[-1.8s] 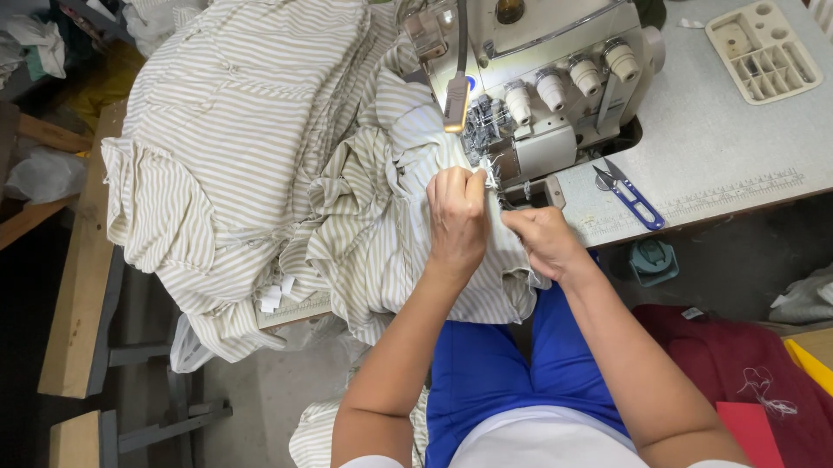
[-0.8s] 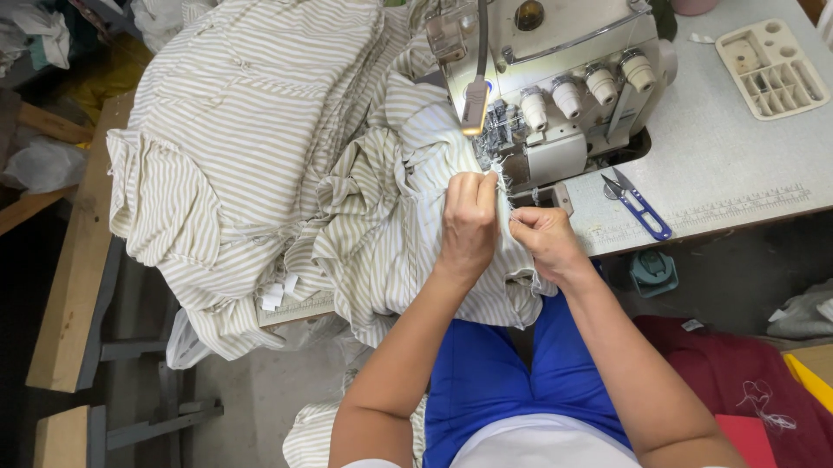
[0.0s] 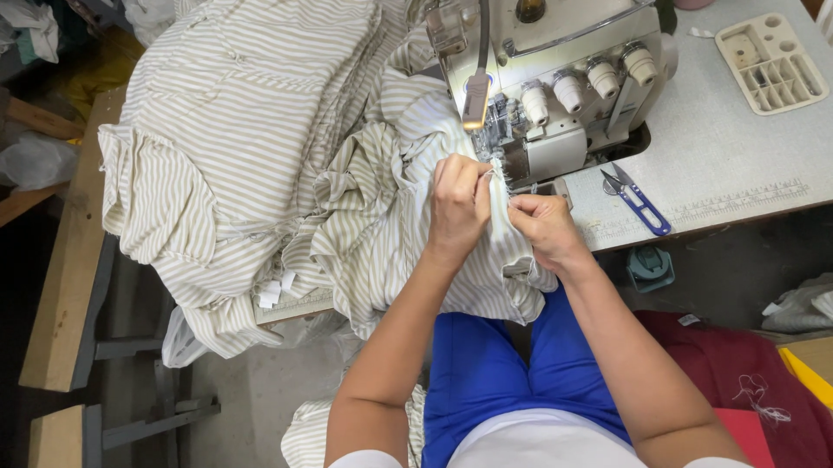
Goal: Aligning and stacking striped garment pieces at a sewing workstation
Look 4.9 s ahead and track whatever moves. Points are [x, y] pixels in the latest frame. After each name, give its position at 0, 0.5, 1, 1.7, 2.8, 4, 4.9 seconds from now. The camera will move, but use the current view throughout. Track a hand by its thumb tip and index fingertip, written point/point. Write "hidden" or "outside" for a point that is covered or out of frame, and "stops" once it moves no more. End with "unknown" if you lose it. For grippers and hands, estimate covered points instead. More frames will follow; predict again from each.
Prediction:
beige and white striped shirt: [407, 218] [407, 218] [426, 212] [425, 223] [403, 223] stops
left hand: [485, 174]/[488, 171] [489, 175]/[491, 171] [408, 250]/[373, 229] [392, 214]/[377, 201] [481, 180]/[489, 173] [498, 196]/[488, 200] [481, 182]/[485, 185]
right hand: [504, 208]/[506, 215] [500, 205]/[497, 208] [505, 239]/[502, 236] [515, 229]/[522, 219] [516, 212]/[518, 236] [487, 230]/[491, 245] [507, 220]/[509, 237]

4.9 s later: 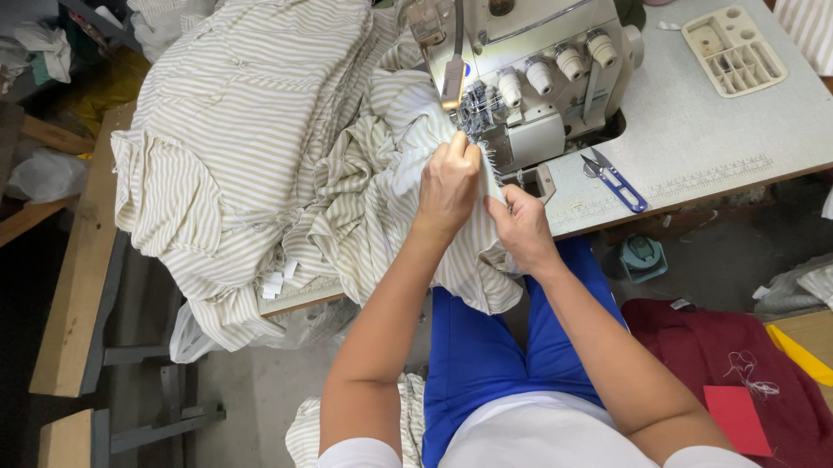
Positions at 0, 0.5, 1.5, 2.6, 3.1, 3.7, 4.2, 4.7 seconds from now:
beige and white striped shirt: [398, 202] [395, 197] [399, 195] [403, 195] [409, 208] [415, 218] [418, 214] [415, 201]
left hand: [466, 163]/[470, 164] [471, 154]/[475, 159] [472, 169]/[480, 156] [414, 302]/[402, 253] unknown
right hand: [491, 197]/[494, 213] [497, 179]/[495, 197] [489, 190]/[492, 213] [479, 194]/[507, 213] [475, 197]/[487, 214] [496, 256]/[515, 268] [508, 291]/[548, 280] [535, 286]/[533, 271]

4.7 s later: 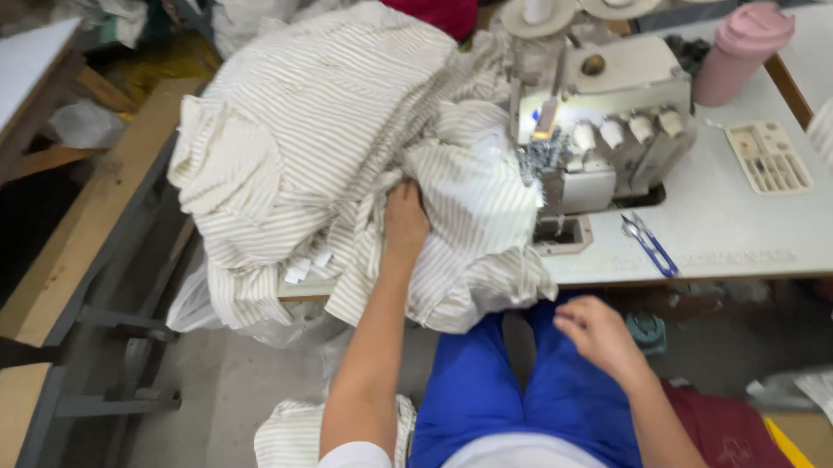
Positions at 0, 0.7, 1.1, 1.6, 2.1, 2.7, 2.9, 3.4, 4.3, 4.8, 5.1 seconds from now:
beige and white striped shirt: [458, 221] [449, 222] [445, 225] [442, 225] [444, 223] [459, 223] [461, 221] [460, 220] [442, 214] [439, 209] [441, 206]
left hand: [417, 201]/[413, 181] [526, 268]/[521, 267] [500, 252]/[501, 253] [520, 264]/[515, 261] [527, 265]/[529, 261] [523, 263]/[525, 258] [522, 263]/[525, 256] [532, 269]/[536, 258] [495, 205]/[491, 205] stops
right hand: [557, 324]/[557, 310] [531, 247]/[535, 236] [521, 261]/[524, 254] [532, 262]/[534, 256] [534, 263]/[533, 258] [535, 262]/[537, 255] [537, 263]/[538, 257] [537, 263]/[536, 258] [533, 255]/[533, 256] [540, 257]/[537, 260] [542, 259]/[537, 260]

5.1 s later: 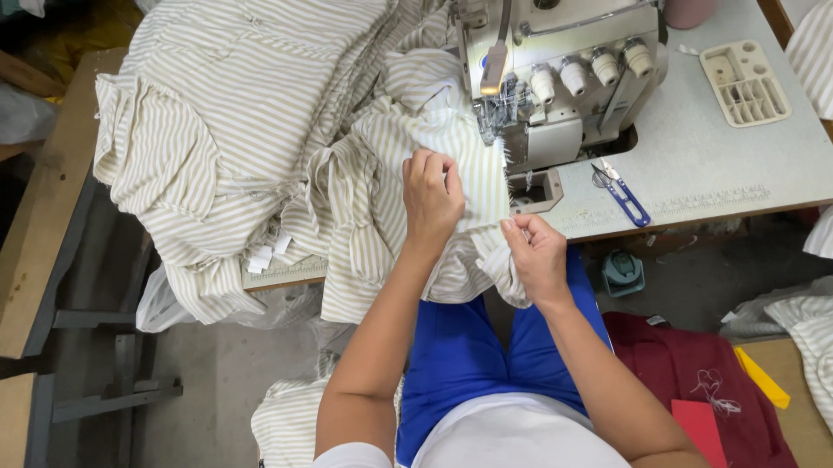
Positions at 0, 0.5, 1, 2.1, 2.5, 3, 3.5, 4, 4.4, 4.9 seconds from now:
beige and white striped shirt: [394, 175] [397, 166] [407, 161] [406, 164] [405, 160] [401, 167] [402, 178] [420, 167] [407, 173] [405, 178]
left hand: [452, 169]/[448, 172] [439, 114]/[434, 116] [489, 167]/[494, 158] [496, 173]/[498, 152] [498, 169]/[495, 146] [485, 174]/[489, 147] [367, 223]/[364, 215] [379, 154]/[378, 136] [497, 204]/[476, 203] [488, 205]/[492, 197]
right hand: [508, 222]/[504, 223] [495, 161]/[494, 164] [500, 163]/[497, 158] [508, 181]/[506, 178] [502, 176]/[503, 177] [502, 178]/[507, 175] [486, 193]/[497, 210] [513, 208]/[519, 201] [502, 203]/[522, 182] [496, 216]/[496, 210]

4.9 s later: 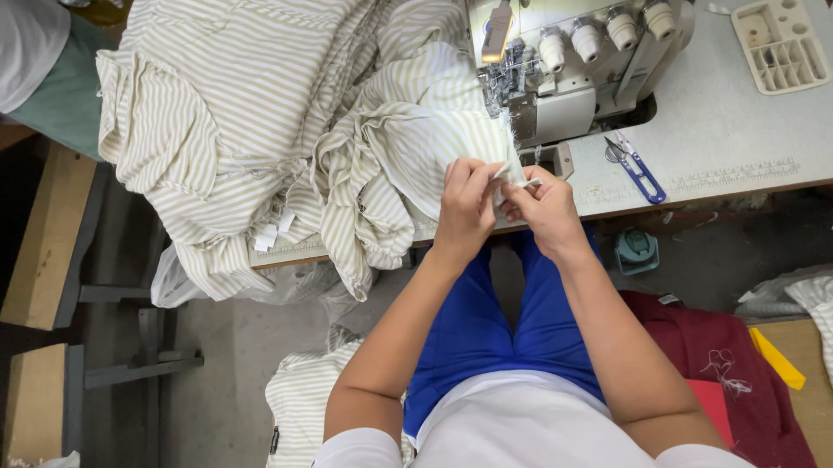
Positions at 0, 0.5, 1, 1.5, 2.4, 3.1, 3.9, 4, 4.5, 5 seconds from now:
beige and white striped shirt: [410, 149] [409, 149] [408, 140] [408, 139] [406, 142] [398, 133] [388, 126] stops
left hand: [496, 177]/[500, 169] [504, 184]/[508, 185] [508, 177]/[513, 179] [503, 165]/[506, 167] [502, 171]/[509, 165] [498, 140]/[503, 145] [491, 114]/[495, 115] [492, 115]/[496, 113] [495, 118]/[496, 118] [495, 119]/[499, 127]
right hand: [505, 189]/[505, 183] [506, 195]/[501, 183] [509, 194]/[499, 181] [501, 178]/[493, 167] [517, 154]/[506, 172] [516, 140]/[516, 139] [505, 115]/[500, 110] [504, 113]/[501, 111] [502, 117]/[502, 112] [505, 118]/[507, 123]

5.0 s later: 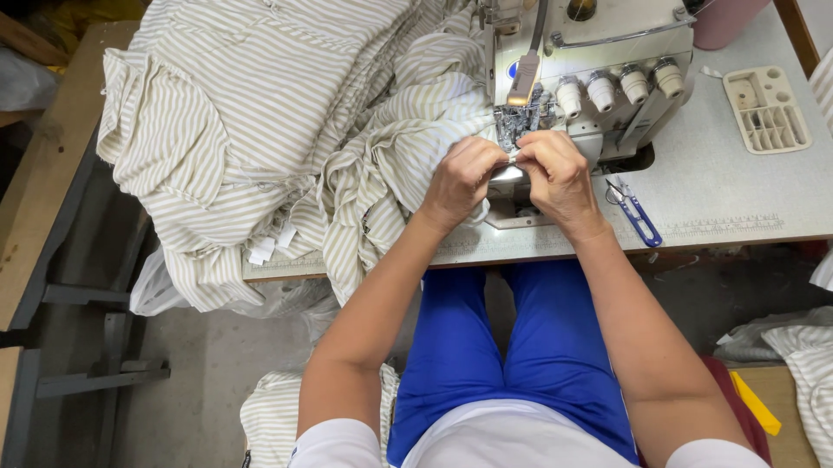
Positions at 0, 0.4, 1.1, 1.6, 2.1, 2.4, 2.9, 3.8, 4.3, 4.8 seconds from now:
blue thread snips: [634, 213] [634, 213] [634, 213] [634, 213] [634, 213] [634, 213] [634, 213] [634, 213] [629, 207] [617, 221]
left hand: [507, 155]/[509, 163] [502, 155]/[506, 162] [496, 161]/[493, 172] [490, 154]/[497, 165] [484, 148]/[498, 157] [483, 146]/[499, 153] [484, 144]/[497, 146] [482, 135]/[492, 134] [472, 138]/[478, 124] [447, 134]/[453, 133]
right hand: [515, 155]/[517, 161] [520, 154]/[514, 159] [528, 158]/[517, 161] [528, 153]/[516, 156] [524, 147]/[515, 149] [525, 146]/[518, 145] [521, 149]/[520, 143] [528, 158]/[530, 155] [631, 213]/[639, 202] [619, 225]/[630, 222]

